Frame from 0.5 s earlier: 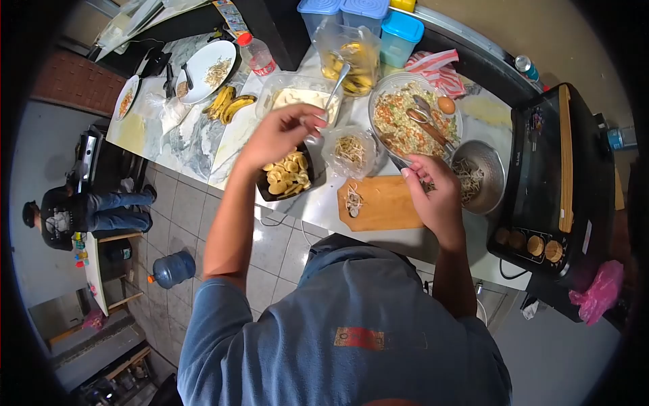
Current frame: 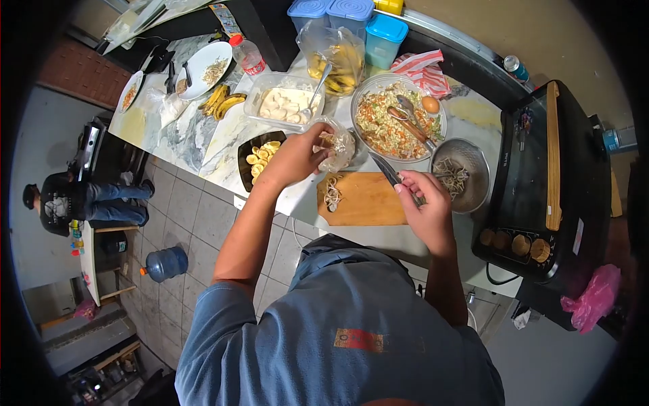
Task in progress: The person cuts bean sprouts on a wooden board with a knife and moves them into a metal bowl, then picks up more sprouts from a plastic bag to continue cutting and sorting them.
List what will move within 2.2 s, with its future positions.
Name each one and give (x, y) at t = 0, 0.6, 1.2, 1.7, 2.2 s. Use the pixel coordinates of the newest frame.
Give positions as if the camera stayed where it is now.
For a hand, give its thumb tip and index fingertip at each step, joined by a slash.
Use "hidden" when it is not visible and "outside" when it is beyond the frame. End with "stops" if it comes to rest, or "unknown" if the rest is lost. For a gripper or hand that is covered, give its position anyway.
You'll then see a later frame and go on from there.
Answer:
left hand: (328, 153)/(332, 135) (329, 138)/(328, 127) (334, 141)/(333, 128) (331, 152)/(337, 152) (326, 154)/(323, 150)
right hand: (400, 188)/(404, 174) (397, 197)/(402, 181) (394, 205)/(401, 189) (395, 209)/(403, 194) (404, 210)/(411, 195)

